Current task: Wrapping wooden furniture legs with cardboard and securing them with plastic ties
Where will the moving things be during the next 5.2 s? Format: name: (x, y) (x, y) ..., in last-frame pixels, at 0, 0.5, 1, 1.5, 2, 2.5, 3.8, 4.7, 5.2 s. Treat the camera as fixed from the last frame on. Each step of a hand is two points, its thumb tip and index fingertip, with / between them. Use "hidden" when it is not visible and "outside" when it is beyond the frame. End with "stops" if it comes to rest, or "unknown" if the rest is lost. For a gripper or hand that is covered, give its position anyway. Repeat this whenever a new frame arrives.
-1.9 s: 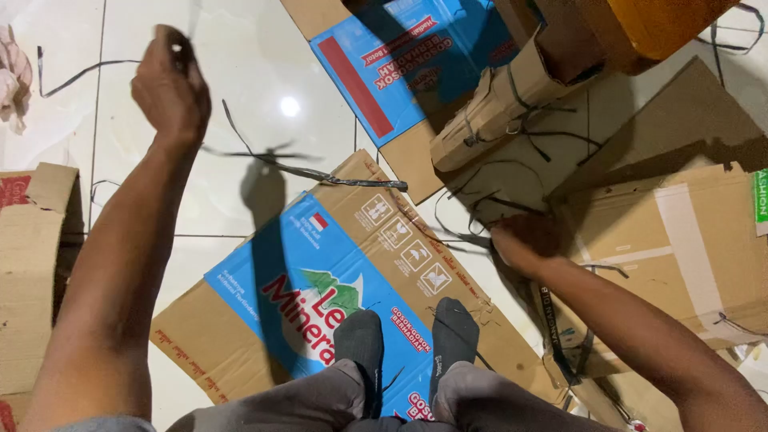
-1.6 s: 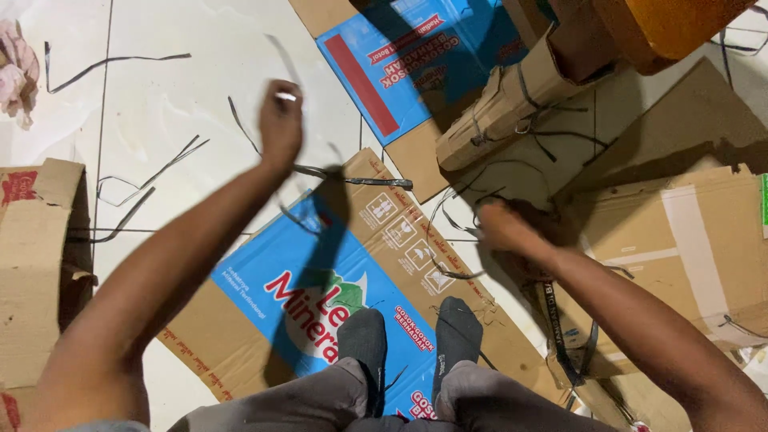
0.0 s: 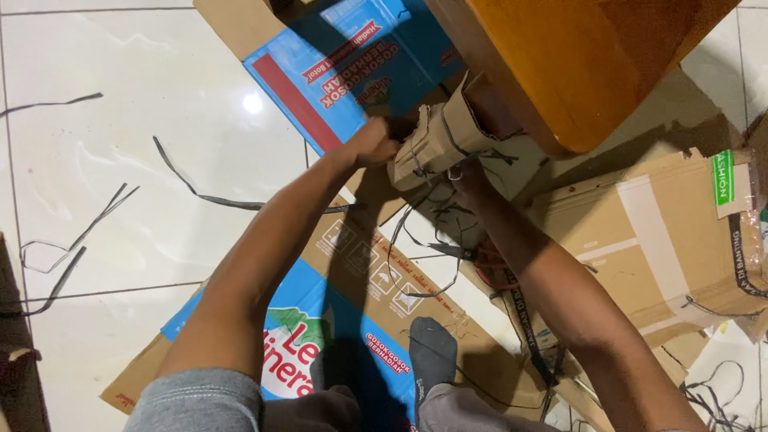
black plastic tie: (408, 150) (393, 162) (410, 191) (409, 200) (405, 212) (404, 215) (399, 212) (401, 207) (400, 201)
left hand: (396, 145)/(396, 139) (375, 166)/(373, 169) (409, 188)/(411, 190) (408, 192)/(410, 194) (404, 216)/(401, 215) (400, 227)/(399, 223) (396, 212)/(395, 215) (400, 205)/(397, 211) (399, 187)/(406, 192)
right hand: (441, 171)/(445, 172) (446, 182)/(445, 182) (422, 205)/(420, 222) (401, 221)/(402, 223) (410, 205)/(409, 201) (408, 201)/(410, 201) (410, 217)/(400, 209) (402, 213)/(402, 206) (407, 208)/(409, 203)

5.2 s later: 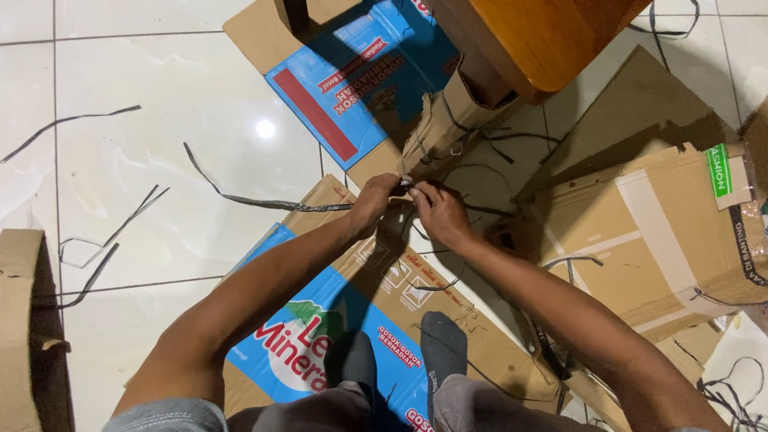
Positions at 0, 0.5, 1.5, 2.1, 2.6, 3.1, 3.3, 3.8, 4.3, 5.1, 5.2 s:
black plastic tie: (407, 187) (410, 188) (411, 184) (425, 183) (425, 186) (427, 191) (430, 187) (420, 190) (426, 189) (419, 195) (420, 192)
left hand: (405, 169)/(412, 178) (411, 188)/(418, 183) (387, 188)/(386, 183) (416, 198)/(421, 197) (409, 201)/(405, 201) (416, 193)/(412, 201) stops
right hand: (413, 195)/(415, 192) (418, 194)/(419, 202) (447, 192)/(443, 178) (439, 200)/(434, 190) (438, 186)/(435, 186) (431, 216)/(429, 201) (450, 193)/(446, 176) (427, 204)/(431, 198) (435, 189)/(437, 185) (425, 214)/(425, 205) (416, 205)/(416, 198)

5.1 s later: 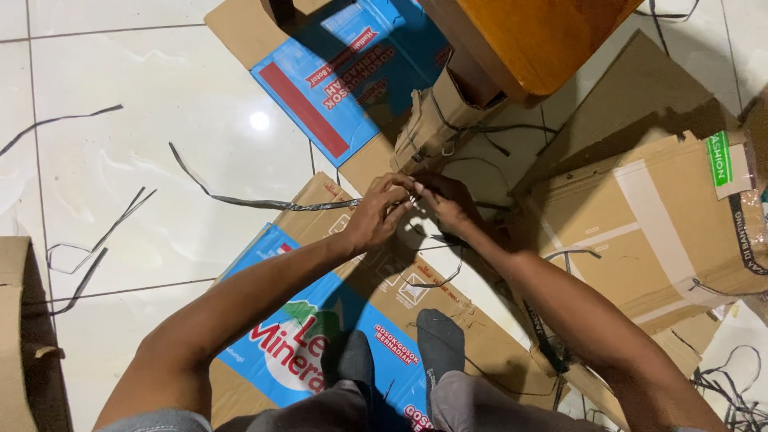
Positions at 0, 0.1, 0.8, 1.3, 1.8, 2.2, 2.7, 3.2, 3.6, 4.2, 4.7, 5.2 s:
left hand: (416, 200)/(409, 205) (413, 195)/(407, 202) (408, 180)/(403, 183) (405, 176)/(400, 184) (404, 179)/(401, 188) (401, 179)/(402, 186) (407, 181)/(407, 186) (406, 183)/(406, 188) (402, 183)/(404, 186) (400, 184)/(402, 181) (402, 186)/(400, 183) (395, 177)/(390, 175)
right hand: (422, 209)/(421, 200) (412, 200)/(412, 193) (417, 193)/(415, 188) (417, 193)/(411, 185) (418, 198)/(412, 190) (424, 202)/(423, 203) (421, 203)/(421, 205) (418, 192)/(423, 209) (416, 197)/(416, 197) (420, 193)/(420, 202) (420, 196)/(419, 199) (429, 203)/(430, 192)

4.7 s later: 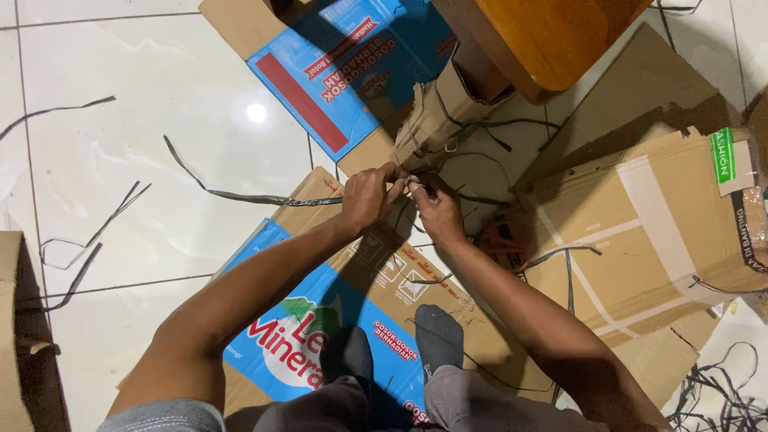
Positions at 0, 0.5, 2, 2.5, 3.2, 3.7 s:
left hand: (403, 183)/(401, 180) (395, 174)/(389, 171) (398, 175)/(390, 166) (395, 173)/(388, 164) (390, 177)/(385, 169) (331, 159)/(327, 147)
right hand: (420, 193)/(419, 196) (429, 200)/(430, 189) (415, 224)/(405, 218) (418, 209)/(409, 203) (412, 194)/(430, 196) (408, 167)/(416, 173)

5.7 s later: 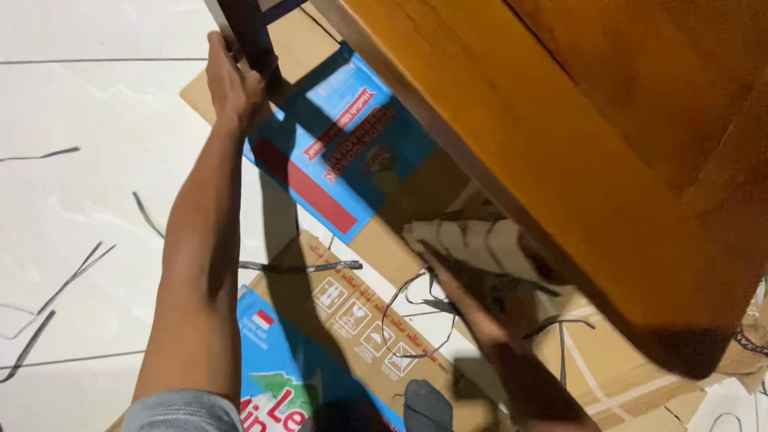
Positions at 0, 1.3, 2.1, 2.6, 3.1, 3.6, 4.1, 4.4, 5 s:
wooden table: (576, 144) (368, 185) (336, 157) (349, 155) (392, 158) (354, 183) stops
blue flattened box with red stripe: (354, 150) hidden (387, 170) (389, 161) (418, 157) (393, 135) stops
left hand: (265, 60)/(234, 53) (218, 265)/(210, 268) (297, 249)/(283, 228) (299, 250)/(280, 221) (319, 258)/(298, 220) (306, 285)/(303, 255) (361, 278)/(367, 275) (531, 326)/(528, 308) (520, 344)/(520, 334)
right hand: (431, 258)/(426, 241) (485, 207)/(495, 219) (462, 203)/(478, 188) (408, 257)/(421, 247) (448, 232)/(458, 232) (420, 337)/(427, 325) (513, 379)/(513, 355) (616, 429)/(622, 423) outside

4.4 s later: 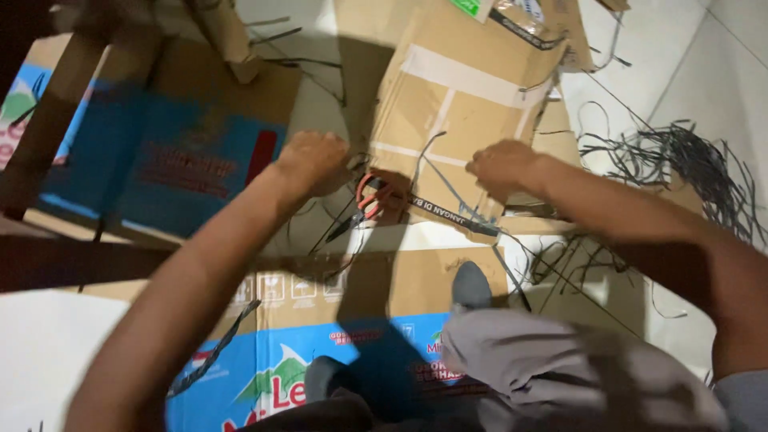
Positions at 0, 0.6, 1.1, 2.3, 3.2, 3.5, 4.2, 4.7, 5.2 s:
creased brown cardboard piece: hidden hidden hidden outside (630, 69) (565, 146) (273, 286) (216, 204) (157, 237)
left hand: (346, 178)/(336, 169) (360, 197)/(363, 191) (430, 162)/(431, 152) (553, 103)/(541, 76) (514, 140)/(507, 124) (412, 182)/(422, 173) (212, 278)/(236, 266) (103, 246)/(151, 217) (124, 298)/(98, 285)
right hand: (476, 187)/(480, 179) (536, 142)/(533, 136) (539, 139)/(536, 131) (608, 19)/(608, 10) (475, 193)/(475, 183) (463, 239)/(442, 220) (343, 224)/(308, 227) (266, 152)/(250, 145) (177, 188)/(163, 178)

